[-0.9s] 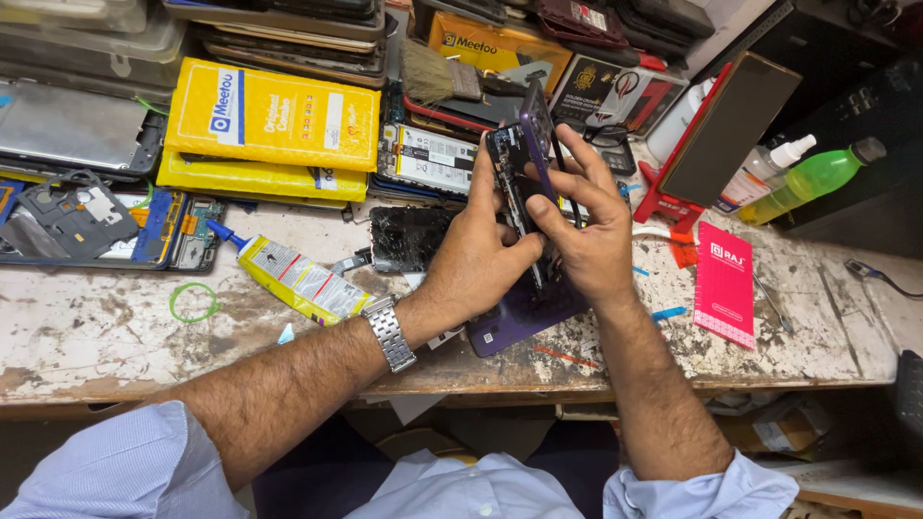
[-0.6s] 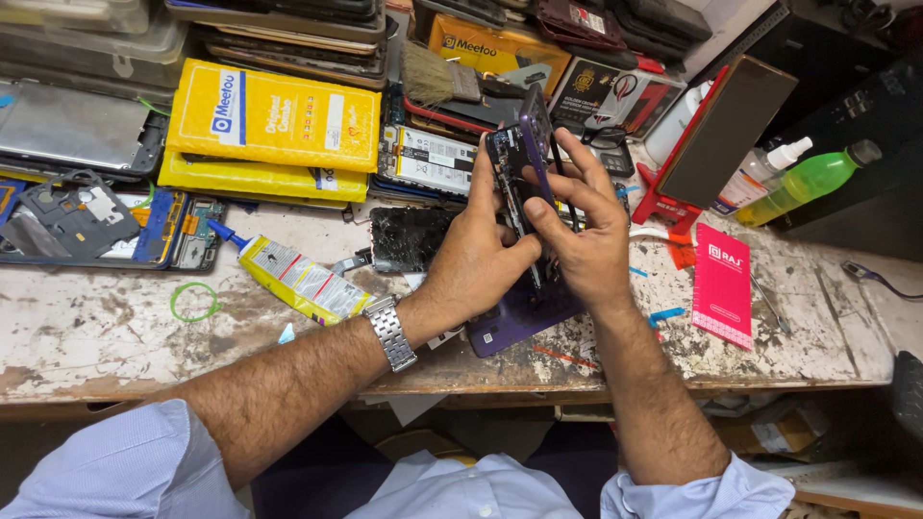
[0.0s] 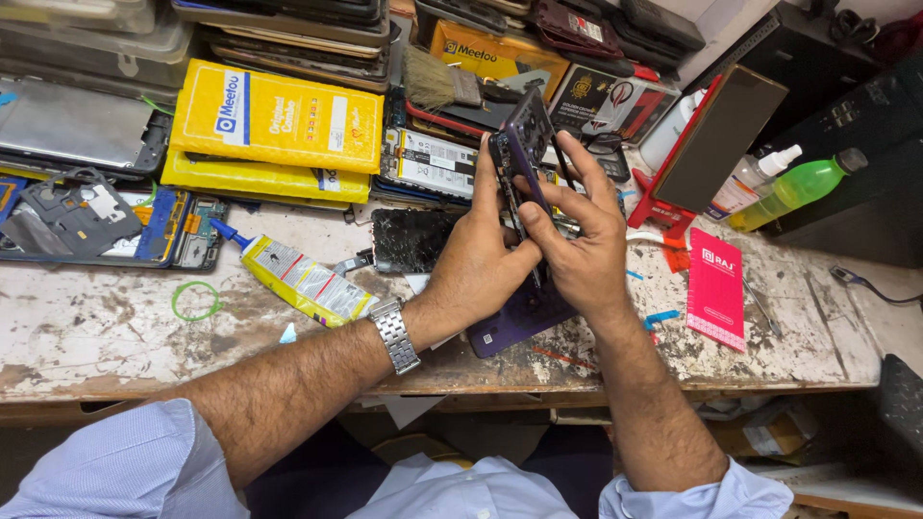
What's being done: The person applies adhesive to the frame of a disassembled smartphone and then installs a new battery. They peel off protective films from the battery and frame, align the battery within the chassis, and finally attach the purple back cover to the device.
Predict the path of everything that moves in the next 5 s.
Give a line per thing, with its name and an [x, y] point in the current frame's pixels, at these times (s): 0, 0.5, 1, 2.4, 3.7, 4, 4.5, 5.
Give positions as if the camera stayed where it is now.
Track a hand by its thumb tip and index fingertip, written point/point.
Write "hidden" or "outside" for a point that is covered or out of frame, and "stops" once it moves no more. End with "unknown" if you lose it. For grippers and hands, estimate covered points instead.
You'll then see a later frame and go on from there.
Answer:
disassembled smartphone with purple frame: [531, 180] [535, 175] [533, 173] [531, 176] [529, 151] [529, 147] [542, 167] [556, 192]
left hand: [536, 238]/[477, 134] [537, 239]/[480, 136] [535, 227]/[476, 125] [520, 195]/[488, 127] [505, 157]/[481, 101] [508, 158]/[483, 95] [518, 173]/[497, 101] [528, 190]/[517, 114]
right hand: [520, 213]/[526, 182] [514, 217]/[527, 183] [516, 211]/[528, 174] [509, 227]/[551, 152] [568, 240]/[544, 250] [609, 209]/[585, 221] [610, 204]/[592, 206] [603, 199]/[591, 193]

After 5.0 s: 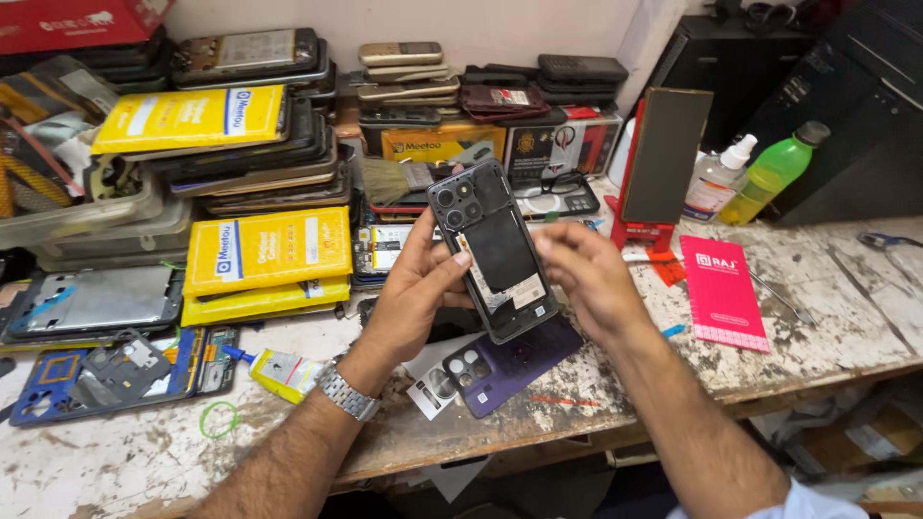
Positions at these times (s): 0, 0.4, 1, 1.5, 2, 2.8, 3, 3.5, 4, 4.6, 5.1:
disassembled smartphone with purple frame: [493, 251] [510, 274] [510, 284] [513, 282] [514, 286] [510, 281] [512, 282] [509, 285] [518, 261] [518, 258] [507, 285]
left hand: [463, 259]/[443, 197] [479, 278]/[471, 210] [484, 286]/[478, 222] [486, 282]/[481, 221] [484, 280]/[484, 231] [479, 209]/[485, 237] [481, 200]/[492, 228] [476, 199]/[496, 225] [481, 216]/[511, 235] [483, 219]/[508, 236] [476, 212]/[497, 235]
right hand: [546, 242]/[534, 240] [546, 201]/[539, 205] [543, 193]/[533, 201] [545, 199]/[523, 204] [538, 198]/[532, 213] [534, 198]/[530, 213] [533, 199]/[527, 214] [530, 203]/[525, 215] [551, 180]/[538, 192] [553, 181]/[541, 194] [531, 199]/[522, 214]

